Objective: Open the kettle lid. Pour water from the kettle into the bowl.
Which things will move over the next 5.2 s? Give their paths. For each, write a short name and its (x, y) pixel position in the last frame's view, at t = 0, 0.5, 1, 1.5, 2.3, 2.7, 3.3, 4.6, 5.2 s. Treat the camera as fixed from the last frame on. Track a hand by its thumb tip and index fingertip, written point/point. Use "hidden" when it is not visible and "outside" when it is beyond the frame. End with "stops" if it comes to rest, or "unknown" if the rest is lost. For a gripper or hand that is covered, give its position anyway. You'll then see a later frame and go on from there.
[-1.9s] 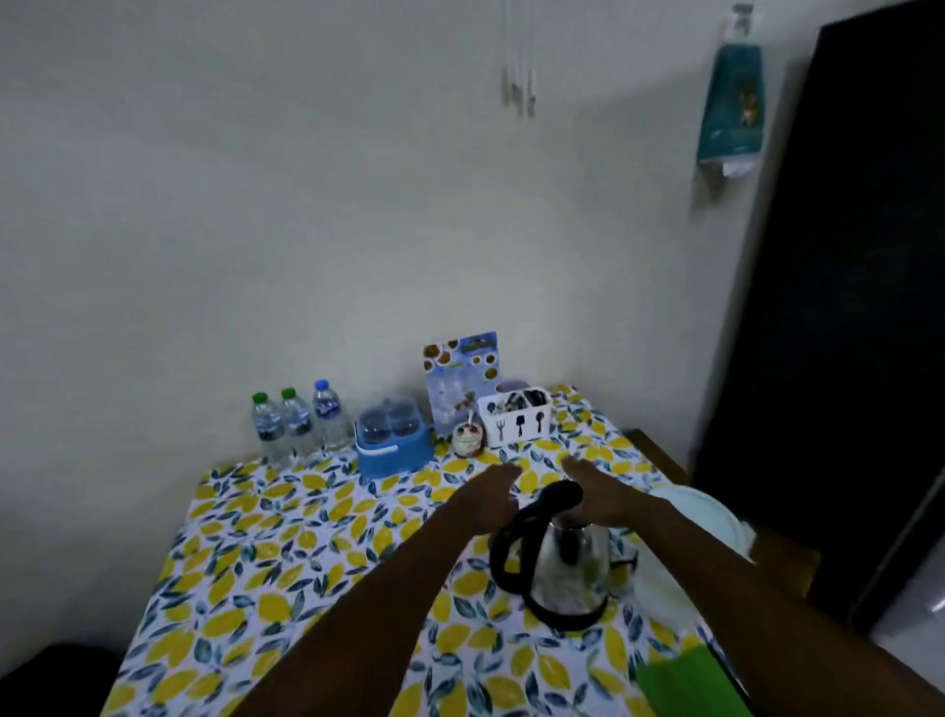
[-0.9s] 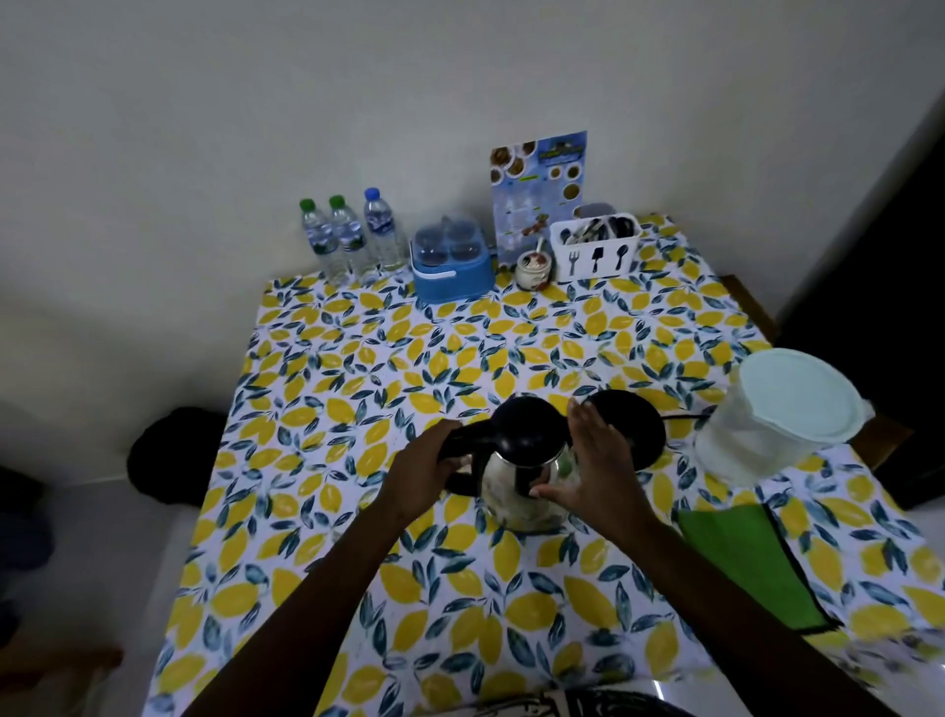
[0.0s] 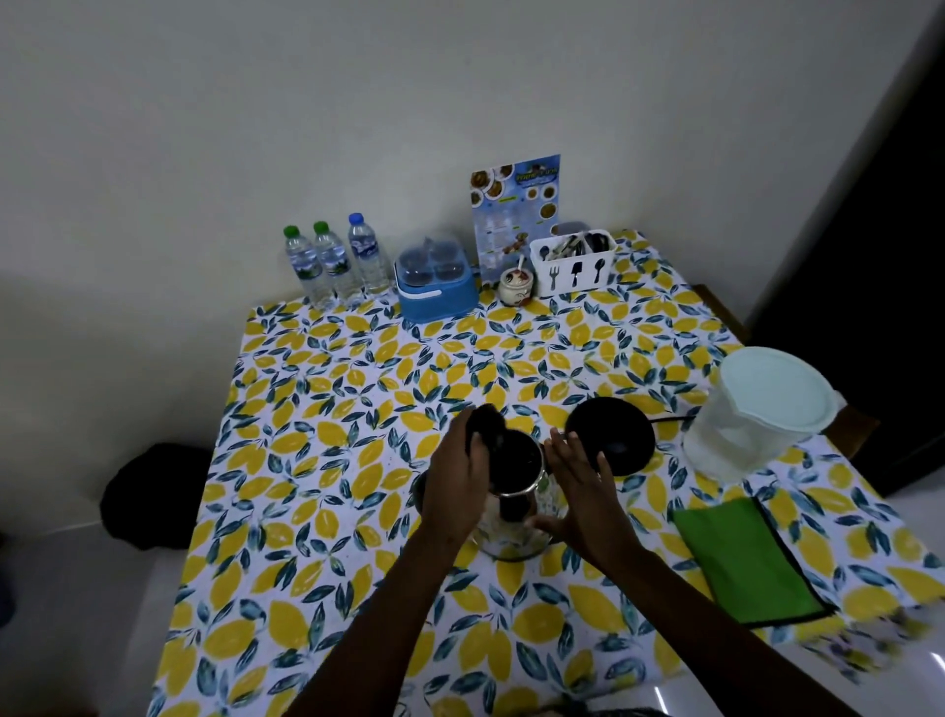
clear plastic pitcher with mint lid: (759, 412) (759, 412) (759, 412) (765, 403) (650, 412) (606, 413) (601, 420) (667, 421) (762, 406)
left hand: (472, 433)/(472, 410) (458, 443)/(443, 408) (733, 416)/(729, 386) (797, 449)/(800, 387) (690, 454)/(675, 370) (632, 456)/(586, 368) (627, 450)/(556, 381) (698, 465)/(693, 383) (774, 449)/(799, 395)
right hand: (522, 517)/(546, 446) (546, 519)/(570, 447) (793, 468)/(832, 417) (820, 381)/(814, 421) (686, 360)/(709, 384) (612, 352)/(630, 369) (578, 359)/(616, 371) (717, 373)/(713, 390) (815, 386)/(795, 392)

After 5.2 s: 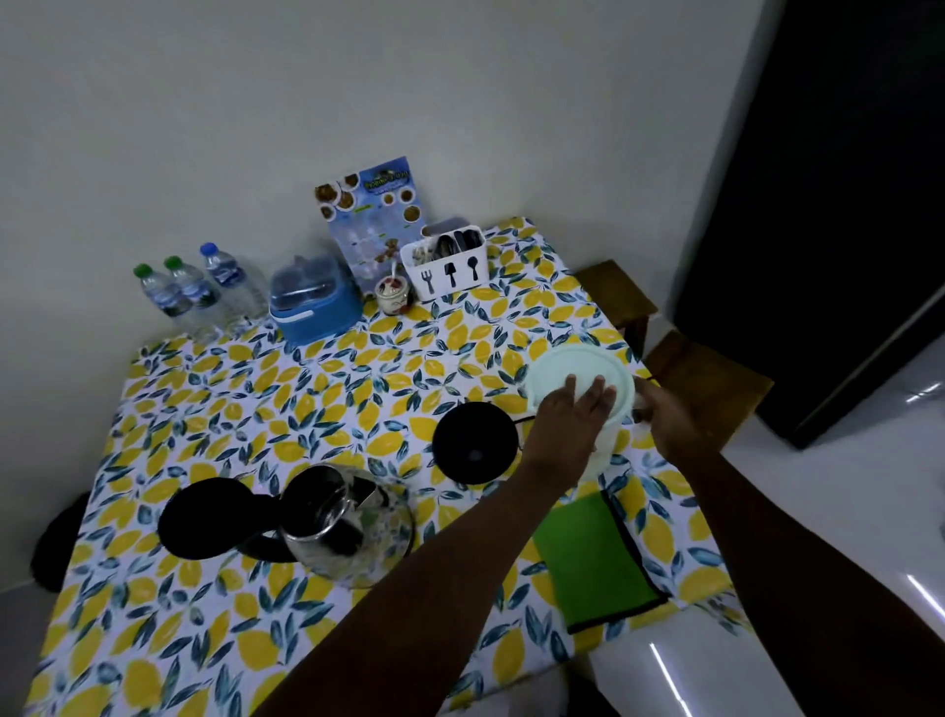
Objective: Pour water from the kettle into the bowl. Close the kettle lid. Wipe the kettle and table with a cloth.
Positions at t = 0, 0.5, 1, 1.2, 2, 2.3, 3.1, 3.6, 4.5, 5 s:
steel electric kettle with black lid and handle: (343, 523) (343, 523) (343, 523) (339, 531) (321, 529) (321, 529) (340, 531) (325, 545) (333, 531) (336, 518)
green cloth with black trim: (595, 559) (595, 559) (595, 559) (595, 559) (595, 559) (586, 549) (394, 483) (294, 498) (385, 516) (355, 556)
left hand: (587, 449)/(606, 392) (509, 451)/(510, 422) (208, 539)/(171, 510) (224, 531)/(177, 497) (381, 536)/(394, 505) (461, 548)/(466, 515) (297, 517)/(305, 498) (250, 535)/(258, 510) (269, 527)/(273, 491) (269, 529)/(276, 491)
right hand: (629, 378)/(617, 385) (606, 400)/(617, 381) (359, 551)/(383, 472) (353, 555)/(380, 483) (422, 548)/(437, 492) (522, 568)/(540, 523) (386, 469)/(390, 446) (277, 503)/(298, 475) (372, 512)/(365, 504) (336, 550)/(357, 541)

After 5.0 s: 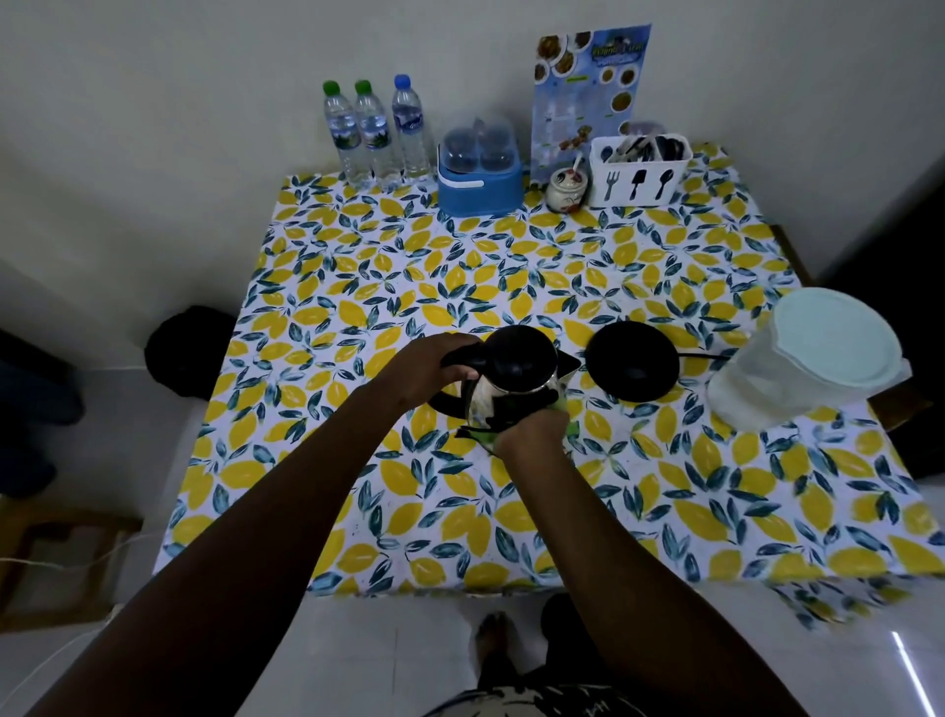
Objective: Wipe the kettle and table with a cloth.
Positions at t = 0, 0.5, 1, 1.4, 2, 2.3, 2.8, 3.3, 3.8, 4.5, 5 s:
steel electric kettle with black lid and handle: (515, 384) (516, 384) (509, 329) stops
green cloth with black trim: (517, 426) (574, 424) (579, 424) (569, 434) (514, 470) (474, 456) (478, 439) (577, 452) (581, 405) (493, 491) (650, 494)
left hand: (472, 371)/(477, 339) (469, 375)/(462, 362) (467, 325)/(459, 317) (449, 396)/(425, 364) (422, 461)/(403, 433) (419, 468)/(402, 433) (418, 468)/(402, 433) (489, 473)/(453, 436) (486, 474)/(453, 434) (416, 511)/(401, 478) (546, 499)/(533, 456)
right hand: (507, 413)/(518, 413) (586, 411)/(571, 413) (556, 423)/(571, 401) (536, 436)/(541, 408) (482, 486)/(470, 452) (452, 479)/(443, 445) (470, 463)/(455, 435) (547, 455)/(545, 421) (550, 414)/(554, 383) (475, 525)/(447, 500) (627, 488)/(624, 464)

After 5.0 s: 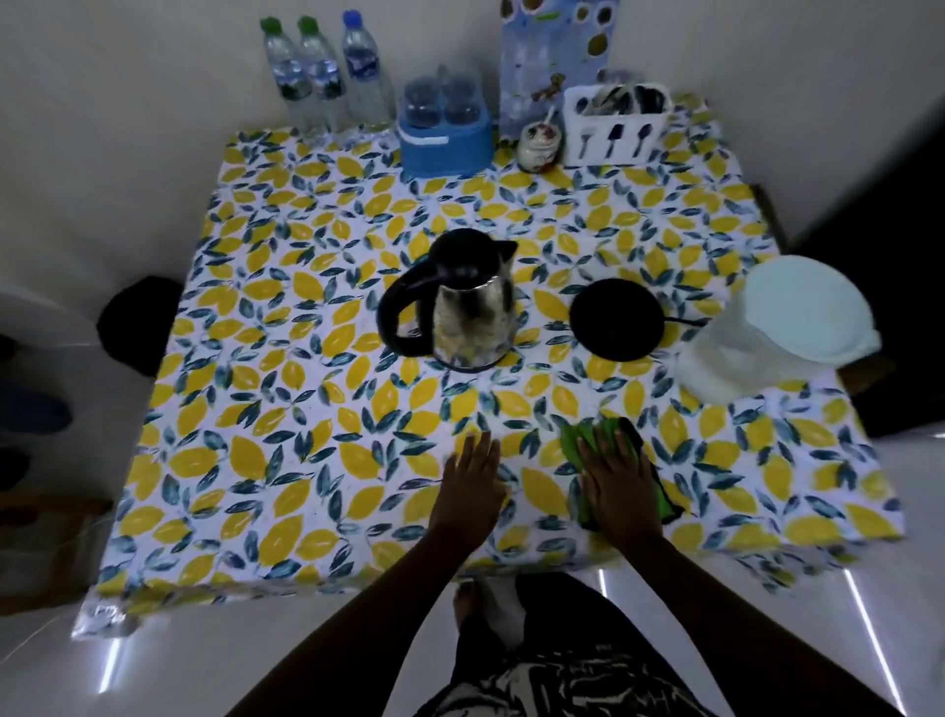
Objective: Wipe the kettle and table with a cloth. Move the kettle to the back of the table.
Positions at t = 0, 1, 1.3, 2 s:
steel electric kettle with black lid and handle: (470, 302) (470, 302) (463, 305) (593, 271)
green cloth with black trim: (616, 470) (636, 481) stops
left hand: (510, 479)/(498, 435) (445, 329)/(440, 302) (424, 305)/(405, 275) (550, 249)/(548, 225)
right hand: (592, 465)/(591, 440) (493, 338)/(509, 267) (462, 323)/(469, 244) (593, 283)/(634, 209)

